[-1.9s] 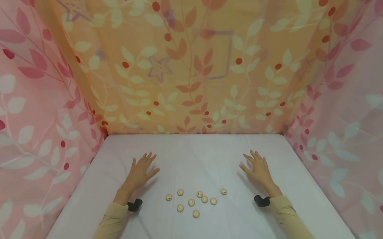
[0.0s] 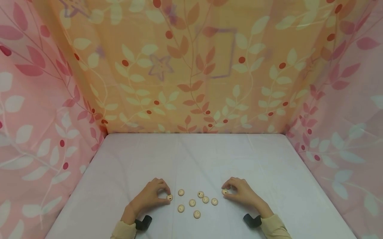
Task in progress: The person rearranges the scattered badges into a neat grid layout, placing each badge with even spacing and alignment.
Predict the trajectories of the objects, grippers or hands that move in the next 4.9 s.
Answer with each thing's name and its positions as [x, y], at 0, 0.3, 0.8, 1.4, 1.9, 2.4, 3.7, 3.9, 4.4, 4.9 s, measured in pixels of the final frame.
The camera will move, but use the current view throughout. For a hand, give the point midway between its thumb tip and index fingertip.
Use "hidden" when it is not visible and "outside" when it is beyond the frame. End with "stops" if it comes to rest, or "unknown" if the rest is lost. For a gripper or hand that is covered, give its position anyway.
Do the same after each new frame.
round gold badge: [225, 192] [225, 192] [225, 188] [226, 178] [228, 170] [228, 165] [226, 158] stops
right hand: [223, 194] [223, 194] [224, 189] [225, 179] [226, 171] [227, 165] [225, 159] [225, 159] [227, 160] [229, 162]

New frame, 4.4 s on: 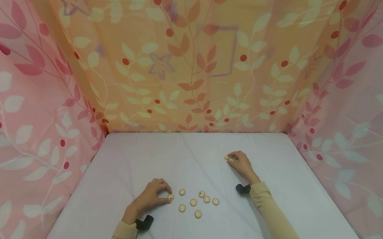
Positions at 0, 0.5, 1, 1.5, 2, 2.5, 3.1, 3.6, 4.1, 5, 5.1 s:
right hand: [228, 159] [230, 162] [229, 165] [228, 169] [225, 176] [223, 183] [220, 191] [217, 197] [215, 201] stops

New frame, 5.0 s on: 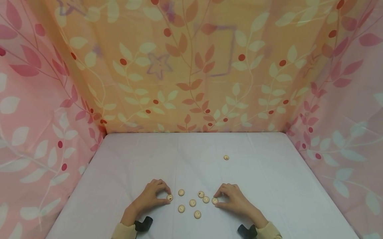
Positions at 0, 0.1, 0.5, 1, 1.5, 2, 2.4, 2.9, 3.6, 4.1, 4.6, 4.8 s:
round gold badge: [215, 201] [215, 200] [215, 199] [218, 192] [221, 184] [224, 178] [228, 174] [230, 169] [236, 163] [238, 159] stops
right hand: [215, 203] [215, 203] [215, 201] [218, 194] [221, 187] [225, 180] [228, 175] [230, 170] [236, 164] [238, 161] stops

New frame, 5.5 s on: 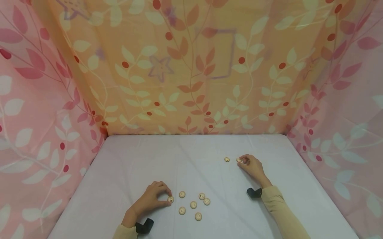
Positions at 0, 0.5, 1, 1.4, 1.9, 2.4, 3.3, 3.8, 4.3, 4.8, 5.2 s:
round gold badge: [207, 201] [207, 201] [207, 201] [207, 201] [207, 201] [207, 201] [207, 201] [207, 201] [207, 201] [209, 199] [213, 195]
right hand: [240, 162] [239, 164] [233, 167] [229, 172] [222, 177] [214, 185] [206, 198] [206, 203] [206, 203] [209, 201] [213, 197]

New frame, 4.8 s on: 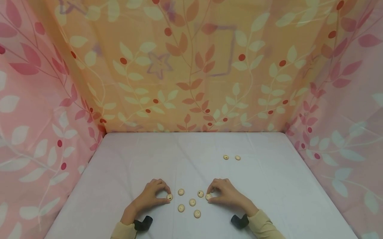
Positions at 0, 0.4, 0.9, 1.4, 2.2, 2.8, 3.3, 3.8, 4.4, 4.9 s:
round gold badge: [208, 197] [212, 193] [217, 188] [223, 183] [231, 176] [238, 170] [243, 165] [246, 162] [249, 158] [249, 157]
right hand: [208, 199] [212, 195] [217, 190] [222, 185] [231, 177] [238, 171] [243, 166] [246, 162] [249, 158] [250, 158]

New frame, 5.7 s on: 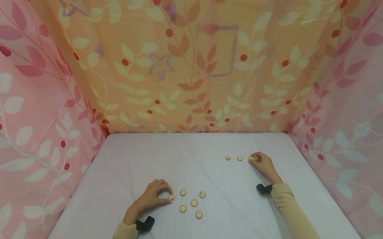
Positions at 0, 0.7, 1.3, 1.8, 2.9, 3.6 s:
right hand: [251, 159] [247, 163] [238, 167] [229, 171] [209, 182] [202, 192]

